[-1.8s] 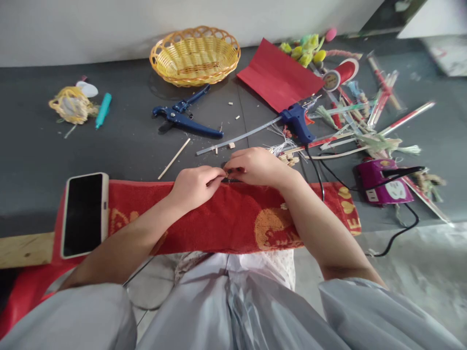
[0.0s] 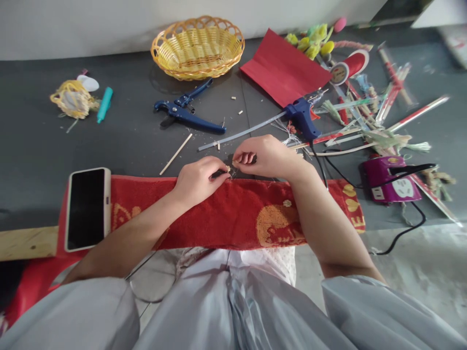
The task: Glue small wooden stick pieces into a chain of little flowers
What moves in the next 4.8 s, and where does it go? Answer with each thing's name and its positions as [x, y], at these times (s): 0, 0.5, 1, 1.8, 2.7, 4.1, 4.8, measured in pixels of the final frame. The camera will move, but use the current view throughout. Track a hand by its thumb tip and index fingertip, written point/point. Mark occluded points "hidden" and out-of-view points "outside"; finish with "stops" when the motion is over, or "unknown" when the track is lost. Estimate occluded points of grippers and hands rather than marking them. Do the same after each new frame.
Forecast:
small wooden stick flower: [236, 161] [230, 166] [229, 170] [229, 169] [228, 169] hidden hidden
right hand: [239, 163]/[236, 164] [235, 167]/[232, 171] [232, 170]/[235, 172] [231, 168]/[233, 173] [235, 170]/[232, 173] stops

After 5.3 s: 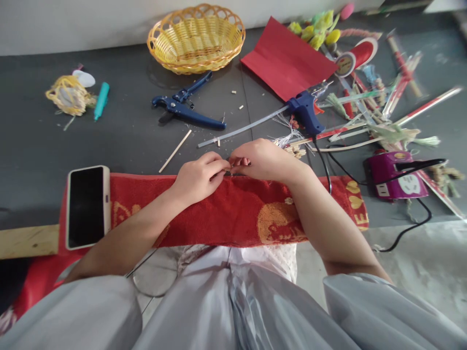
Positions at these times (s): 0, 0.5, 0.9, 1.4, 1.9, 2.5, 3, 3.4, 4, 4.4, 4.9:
right hand: [236, 166]/[233, 170] [236, 167]/[234, 171] [234, 166]/[234, 169] [231, 164]/[228, 163] [231, 164]/[229, 162] [231, 166]/[228, 165] [233, 167]/[229, 165] [235, 164]/[230, 165] [236, 163]/[231, 164] [234, 163]/[228, 162] [234, 161]/[227, 163]

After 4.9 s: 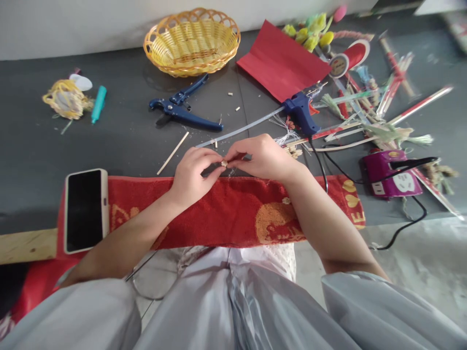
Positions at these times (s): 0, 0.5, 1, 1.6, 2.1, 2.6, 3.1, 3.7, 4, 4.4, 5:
small wooden stick flower: hidden [263, 147] [263, 147] [262, 147] [248, 145] [233, 157] [226, 160] stops
right hand: [231, 163]/[225, 164] [271, 129]/[268, 132] [278, 145]/[271, 145] [266, 148]/[264, 150] [250, 150]/[247, 145] [236, 160]/[231, 159] [228, 162]/[227, 162] [232, 161]/[226, 163] stops

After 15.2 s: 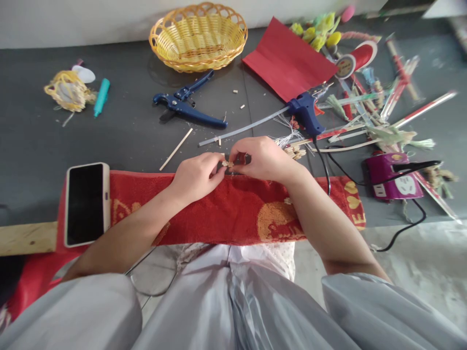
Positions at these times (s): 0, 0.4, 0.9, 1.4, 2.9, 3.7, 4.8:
small wooden stick flower: [231, 164] [230, 164] [231, 164] [230, 164] [239, 153] stops
right hand: [234, 165]/[232, 165] [232, 166]/[233, 165] [234, 165]/[232, 165] [237, 164]/[233, 165] [243, 156]/[240, 154] [241, 149]/[239, 151] [297, 117]/[312, 113]

